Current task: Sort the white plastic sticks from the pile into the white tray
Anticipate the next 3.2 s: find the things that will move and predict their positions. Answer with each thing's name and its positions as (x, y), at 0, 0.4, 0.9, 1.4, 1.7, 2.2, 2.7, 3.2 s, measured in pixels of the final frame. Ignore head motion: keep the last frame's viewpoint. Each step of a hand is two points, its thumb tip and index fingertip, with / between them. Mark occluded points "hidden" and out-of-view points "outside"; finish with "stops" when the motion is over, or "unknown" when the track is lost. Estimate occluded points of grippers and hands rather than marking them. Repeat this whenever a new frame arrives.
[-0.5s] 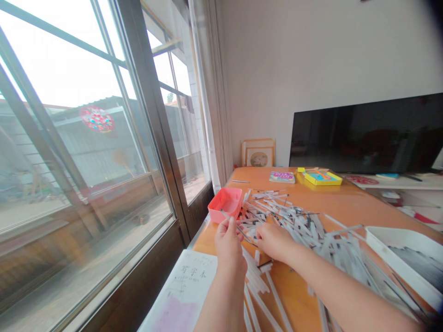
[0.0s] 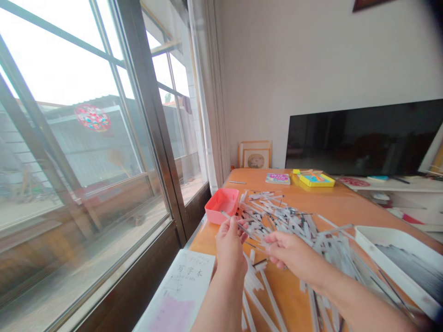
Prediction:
translucent white pen barrel: (237, 225) (248, 230) (252, 229) (254, 226) (257, 226) (257, 225) (265, 227) (271, 229)
left hand: (235, 216)/(238, 221) (242, 217)/(243, 221) (248, 218)/(250, 223) (251, 220)/(254, 223) (255, 219)/(257, 224) (253, 219)/(253, 220) (248, 218)/(246, 218) (261, 222)/(257, 217)
right hand: (266, 250)/(263, 245) (267, 250)/(264, 250) (268, 245)/(265, 245) (272, 238)/(273, 249) (274, 238)/(275, 249) (276, 237)/(277, 242) (280, 238)/(278, 235) (291, 240)/(290, 242)

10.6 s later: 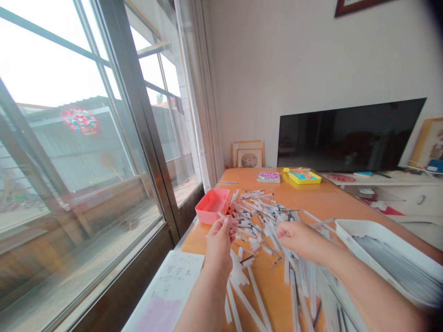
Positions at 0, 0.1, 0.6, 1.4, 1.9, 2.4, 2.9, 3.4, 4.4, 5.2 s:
translucent white pen barrel: (226, 219) (225, 220) (224, 218) (222, 219) (223, 219) (225, 220) (226, 220) (229, 219) (263, 228) (265, 230)
thin black pen refill: hidden hidden hidden hidden hidden (251, 263) (254, 263) (258, 262) (293, 194) (270, 217)
left hand: (230, 217)/(232, 220) (231, 217)/(231, 221) (229, 217)/(230, 219) (226, 216)/(229, 218) (228, 218)/(231, 220) (230, 220)/(232, 219) (233, 219)/(234, 224) (234, 219)/(236, 224) (268, 234)/(273, 237) (267, 235)/(275, 238)
right hand: (285, 241)/(284, 242) (289, 246)/(284, 246) (287, 253)/(280, 255) (277, 249)/(272, 251) (263, 258)/(258, 262) (268, 259)/(262, 261) (277, 262)/(267, 263) (277, 264)/(259, 256) (282, 205)/(280, 208) (269, 220)/(267, 225)

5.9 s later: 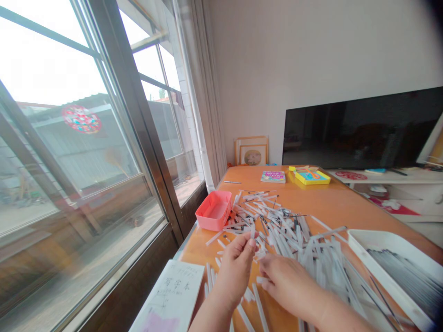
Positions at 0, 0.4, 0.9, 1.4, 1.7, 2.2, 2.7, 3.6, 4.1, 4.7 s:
translucent white pen barrel: (252, 236) (255, 236) (254, 237) (247, 235) (245, 233) (245, 233) (249, 234) (263, 240) stops
left hand: (256, 241)/(259, 236) (258, 242)/(263, 240) (258, 242)/(262, 240) (251, 237)/(254, 235) (250, 237)/(253, 236) (248, 237)/(251, 236) (250, 240)/(256, 239) (266, 249)/(271, 249) (267, 248)/(272, 249) (268, 250)/(272, 254)
right hand: (268, 281)/(267, 280) (270, 244)/(265, 237) (270, 256)/(267, 258) (278, 255)/(274, 256) (286, 227)/(284, 231) (273, 227)/(267, 228) (262, 215)/(262, 222) (270, 228)/(266, 232) (269, 230)/(266, 236) (269, 233)/(270, 242)

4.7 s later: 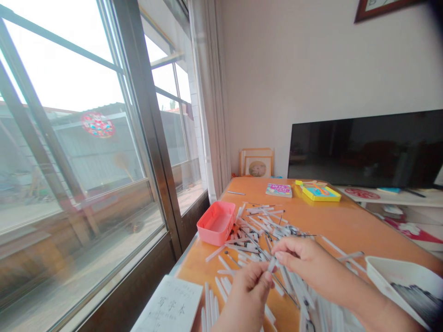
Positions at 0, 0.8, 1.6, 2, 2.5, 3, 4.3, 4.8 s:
translucent white pen barrel: (271, 265) (274, 268) (275, 271) (275, 269) (272, 265) (272, 263) (265, 260) (238, 249)
left hand: (276, 275)/(281, 279) (276, 278)/(279, 291) (278, 280)/(279, 290) (277, 278)/(281, 292) (274, 272)/(281, 287) (276, 274)/(278, 284) (272, 268)/(276, 273) (246, 251)/(247, 254)
right hand: (277, 254)/(279, 265) (276, 251)/(288, 270) (276, 256)/(291, 271) (277, 253)/(289, 271) (278, 252)/(280, 264) (276, 248)/(283, 266) (272, 242)/(270, 255) (281, 256)/(278, 259)

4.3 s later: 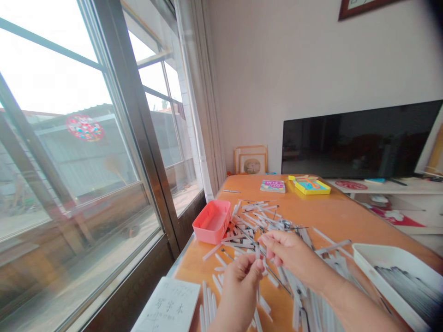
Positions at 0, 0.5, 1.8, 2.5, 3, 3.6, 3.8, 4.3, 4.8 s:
translucent white pen barrel: (258, 255) (232, 246) (225, 248) (226, 249) (266, 283) (246, 262) (244, 260) (247, 262) (248, 257)
left hand: (264, 261)/(270, 266) (240, 247)/(242, 250) (226, 246)/(230, 249) (227, 245)/(230, 253) (257, 260)/(260, 263) (237, 247)/(237, 250) (231, 245)/(232, 248) (237, 246)/(237, 249) (238, 247)/(243, 256)
right hand: (264, 237)/(263, 250) (275, 250)/(272, 252) (276, 254)/(270, 251) (275, 254)/(267, 251) (272, 265)/(273, 254) (268, 270)/(264, 266) (264, 278)/(262, 280) (259, 281)/(260, 284) (266, 270)/(268, 280)

